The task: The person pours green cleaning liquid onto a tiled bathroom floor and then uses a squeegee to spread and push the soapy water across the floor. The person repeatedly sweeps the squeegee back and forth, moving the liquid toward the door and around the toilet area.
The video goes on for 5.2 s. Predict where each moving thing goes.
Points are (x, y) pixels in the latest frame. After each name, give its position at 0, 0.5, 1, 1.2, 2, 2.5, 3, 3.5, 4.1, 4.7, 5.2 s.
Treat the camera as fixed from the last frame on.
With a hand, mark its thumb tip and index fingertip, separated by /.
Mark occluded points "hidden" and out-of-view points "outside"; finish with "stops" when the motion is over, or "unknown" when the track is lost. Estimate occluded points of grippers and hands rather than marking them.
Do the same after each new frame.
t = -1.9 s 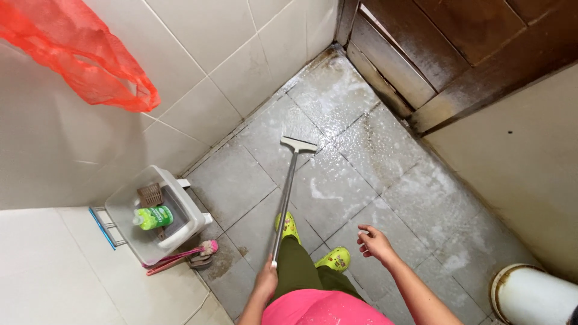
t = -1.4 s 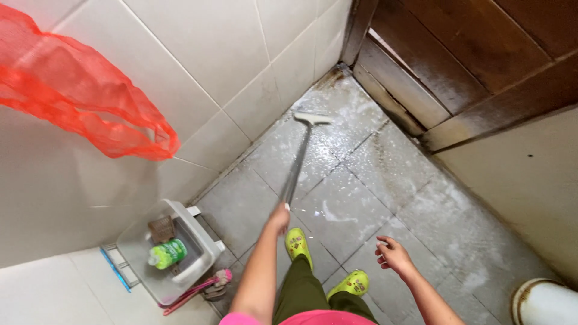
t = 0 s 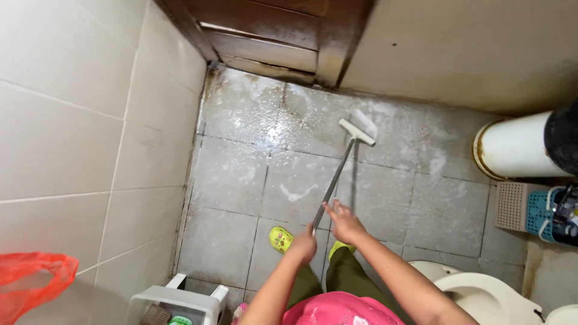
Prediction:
long-handled floor squeegee with white head: (336, 177) (404, 170) (383, 191) (417, 173) (438, 185) (461, 222) (469, 214) (484, 160) (444, 149) (392, 138) (320, 167)
left hand: (311, 239)/(311, 225) (384, 223)/(379, 212) (346, 250)/(339, 237) (405, 238)/(397, 230) (368, 213)/(362, 209) (385, 217)/(384, 215) (411, 223)/(407, 223) (414, 218)/(411, 218) (387, 209)/(385, 210) (357, 198)/(355, 200) (260, 208)/(266, 203)
right hand: (340, 231)/(323, 207) (393, 228)/(382, 207) (366, 237)/(356, 230) (383, 215)/(388, 209) (431, 233)/(430, 230) (461, 284)/(455, 277) (469, 283)/(468, 264) (487, 216)/(482, 206) (455, 214)/(450, 197) (382, 192)/(388, 175) (308, 207)/(292, 181)

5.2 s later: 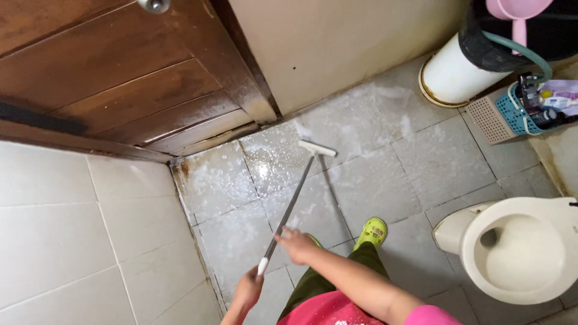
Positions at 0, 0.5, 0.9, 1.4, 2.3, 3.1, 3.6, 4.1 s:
long-handled floor squeegee with white head: (292, 204) (364, 158) (378, 154) (388, 177) (404, 222) (508, 190) (529, 189) (468, 205)
left hand: (262, 272)/(267, 262) (331, 209)/(329, 204) (344, 212)/(342, 206) (341, 232)/(335, 221) (350, 256)/(357, 251) (453, 240)/(448, 223) (458, 254)/(454, 244) (413, 262)/(407, 246)
right hand: (299, 248)/(274, 233) (342, 197)/(333, 189) (351, 183)/(358, 176) (358, 211)/(351, 205) (358, 237)/(356, 231) (467, 211)/(461, 217) (500, 210)/(492, 202) (444, 231)/(449, 228)

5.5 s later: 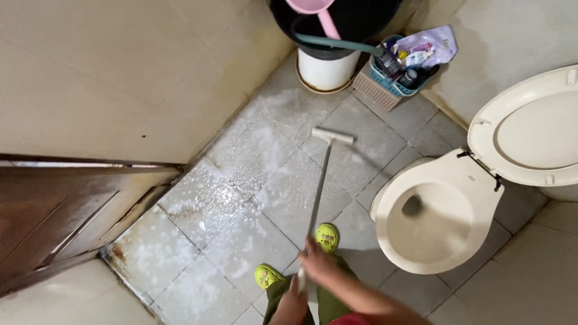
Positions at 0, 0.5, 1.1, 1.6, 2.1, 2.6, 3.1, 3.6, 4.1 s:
long-handled floor squeegee with white head: (317, 200) (275, 246) (257, 223) (318, 258) (274, 226) (240, 208) (238, 244) (241, 256) (207, 208)
left hand: (303, 290)/(296, 274) outside/(265, 319) (302, 304)/(306, 290) (276, 289)/(281, 282) (281, 313)/(286, 304) (276, 303)/(280, 295) outside/(241, 319) outside (222, 295)/(231, 288)
right hand: (298, 251)/(308, 233) (264, 311)/(264, 306) (290, 281)/(288, 261) (379, 316)/(373, 291) (338, 258)/(326, 240) (288, 240)/(285, 225) (286, 285)/(281, 264) (290, 302)/(290, 280) (224, 243)/(229, 225)

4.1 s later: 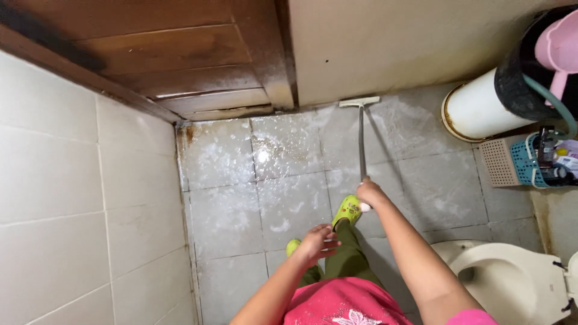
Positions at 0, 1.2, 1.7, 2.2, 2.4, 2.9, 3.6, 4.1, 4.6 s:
long-handled floor squeegee with white head: (362, 151) (375, 135) (360, 157) (369, 154) (313, 177) (342, 179) (379, 206) (421, 228) (385, 255)
left hand: (330, 225)/(332, 224) (350, 193)/(349, 179) (336, 217)/(334, 203) (345, 195)/(344, 182) (269, 227)/(273, 212) (288, 214)/(301, 200) (322, 240)/(339, 222) (364, 264)/(373, 249) (321, 294)/(331, 274)
right hand: (360, 187)/(364, 176) (360, 158)/(356, 163) (345, 190)/(343, 184) (344, 184)/(343, 178) (288, 209)/(287, 203) (317, 189)/(325, 188) (352, 218)/(354, 213) (389, 242)/(390, 236) (361, 266)/(365, 264)

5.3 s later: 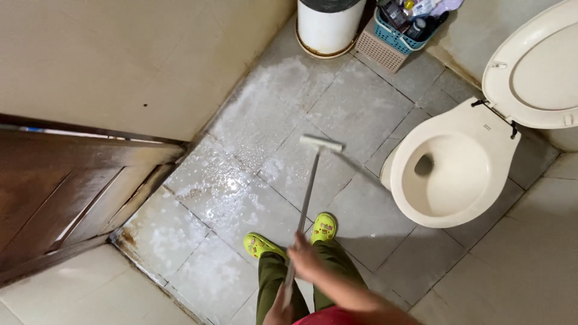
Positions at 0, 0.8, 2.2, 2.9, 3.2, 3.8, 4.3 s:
long-handled floor squeegee with white head: (304, 210) (310, 217) (233, 239) (173, 285) (229, 285) (215, 301) (176, 321)
left hand: (295, 294)/(297, 268) (280, 279)/(281, 271) (284, 278)/(288, 271) (238, 307)/(243, 300) (232, 318)/(237, 307) outside outside
right hand: (291, 249)/(295, 235) (331, 271)/(340, 251) (296, 252)/(284, 236) (221, 284)/(226, 278) (295, 294)/(279, 281) (275, 299)/(258, 289) (231, 306)/(215, 298)

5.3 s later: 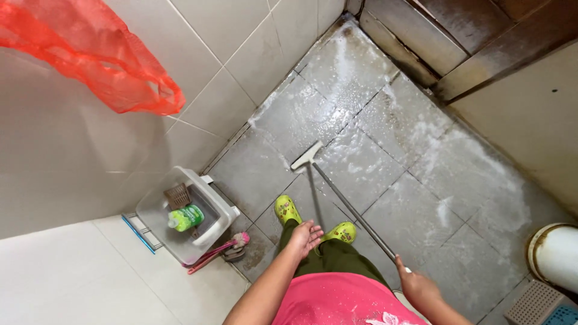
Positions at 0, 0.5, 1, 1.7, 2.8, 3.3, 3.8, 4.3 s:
long-handled floor squeegee with white head: (351, 209) (309, 179) (298, 139) (334, 147) (357, 160) (341, 196) (358, 205) (441, 223)
left hand: (312, 222)/(312, 221) (287, 208)/(289, 207) (287, 205)/(292, 203) (324, 216)/(325, 217) (327, 200)/(327, 191) (297, 228)/(297, 223) (307, 231)/(309, 221) (386, 224)/(387, 218)
right hand: (407, 282)/(396, 257) (360, 242)/(350, 221) (334, 193)/(330, 176) (359, 209)/(357, 192) (358, 216)/(357, 200) (345, 230)/(346, 215) (371, 234)/(373, 219) (423, 255)/(429, 243)

